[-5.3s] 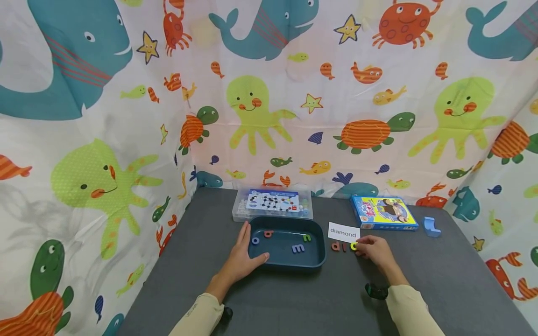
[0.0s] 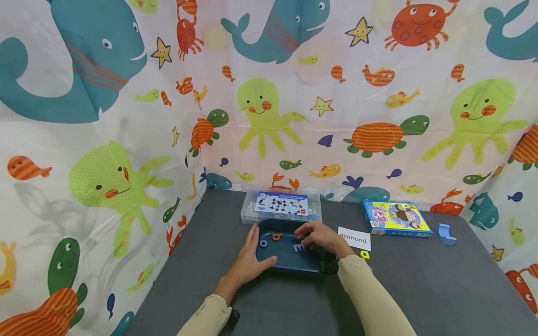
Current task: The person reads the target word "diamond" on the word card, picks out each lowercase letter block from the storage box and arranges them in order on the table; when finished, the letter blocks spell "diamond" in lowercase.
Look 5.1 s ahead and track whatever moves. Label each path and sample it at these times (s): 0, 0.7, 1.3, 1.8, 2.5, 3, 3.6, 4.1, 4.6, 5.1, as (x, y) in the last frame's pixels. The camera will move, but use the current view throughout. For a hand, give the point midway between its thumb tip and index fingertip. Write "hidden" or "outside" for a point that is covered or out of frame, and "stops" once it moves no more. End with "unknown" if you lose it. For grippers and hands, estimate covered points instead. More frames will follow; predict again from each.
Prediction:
purple letter m block: (299, 247) (298, 249) (297, 248) (297, 249) (296, 250) (296, 244) (296, 238) (302, 237) (310, 234) (309, 227)
right hand: (300, 238) (298, 246) (300, 249) (299, 249) (298, 250) (297, 245) (296, 234) (301, 232) (304, 232) (307, 227)

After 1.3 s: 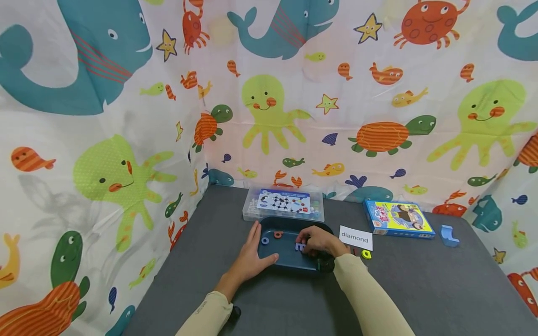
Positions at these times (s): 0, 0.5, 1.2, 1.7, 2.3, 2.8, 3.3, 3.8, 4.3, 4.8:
purple letter m block: (300, 246) (300, 248) (299, 248) (299, 243) (299, 237) (306, 236) (313, 233) (313, 226) (319, 231) (333, 233)
right hand: (302, 247) (301, 248) (300, 248) (299, 244) (298, 232) (303, 231) (307, 230) (309, 225) (317, 227) (331, 230)

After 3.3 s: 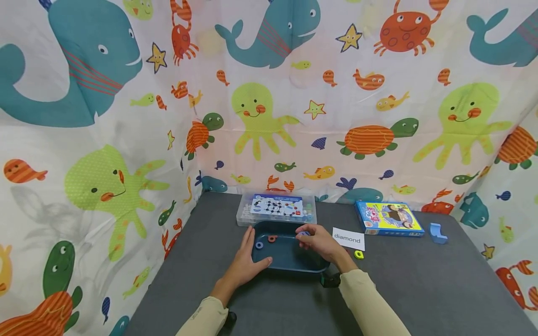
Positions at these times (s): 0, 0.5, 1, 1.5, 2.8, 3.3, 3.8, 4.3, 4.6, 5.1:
purple letter m block: (303, 234) (303, 227) (308, 232) (321, 233) (356, 237) (372, 243) (375, 252) (374, 254) stops
right hand: (299, 233) (301, 228) (309, 229) (322, 232) (359, 235) (373, 241) (377, 249) (378, 251) stops

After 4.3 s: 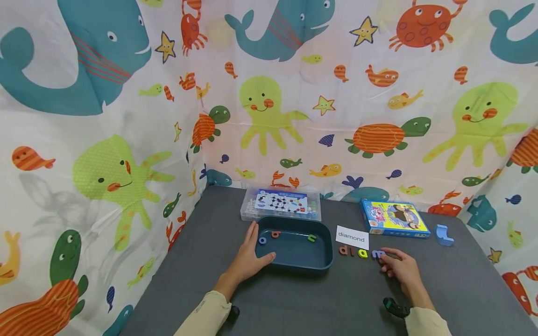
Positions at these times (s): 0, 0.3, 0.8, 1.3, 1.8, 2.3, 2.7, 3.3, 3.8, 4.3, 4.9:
right hand: (382, 251) (381, 252) (379, 254) (371, 253) (377, 251) (381, 253) (379, 253) (378, 254) (379, 253) (380, 253) (388, 242)

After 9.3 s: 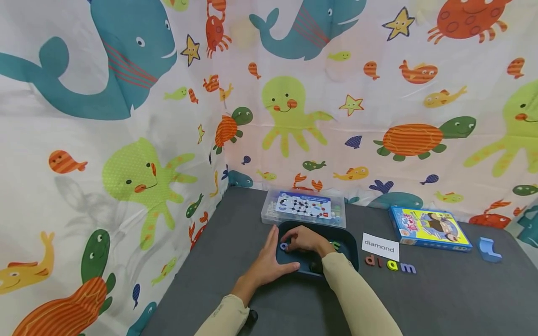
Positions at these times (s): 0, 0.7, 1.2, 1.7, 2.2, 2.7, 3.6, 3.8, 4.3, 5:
blue letter o block: (284, 245) (286, 245) (295, 241) (304, 240) (319, 239) (333, 237) (356, 238) (364, 240) (381, 246) (407, 251)
right hand: (285, 244) (288, 245) (297, 242) (306, 241) (321, 239) (335, 238) (356, 238) (363, 241) (380, 245) (405, 251)

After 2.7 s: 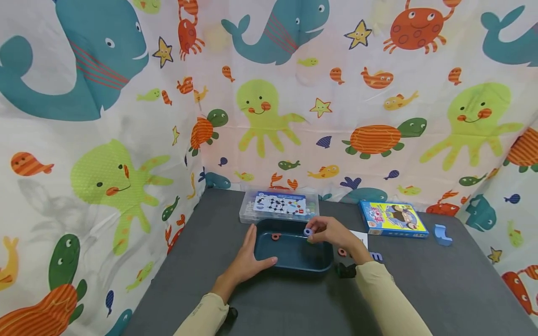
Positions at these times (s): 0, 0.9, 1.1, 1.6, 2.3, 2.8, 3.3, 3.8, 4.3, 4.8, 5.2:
blue letter o block: (308, 231) (329, 231) (335, 232) (351, 237) (373, 240) (388, 251) (390, 259) stops
right hand: (309, 233) (329, 231) (335, 233) (350, 237) (372, 241) (387, 250) (391, 259) (390, 257) (391, 257) (401, 251) (396, 226)

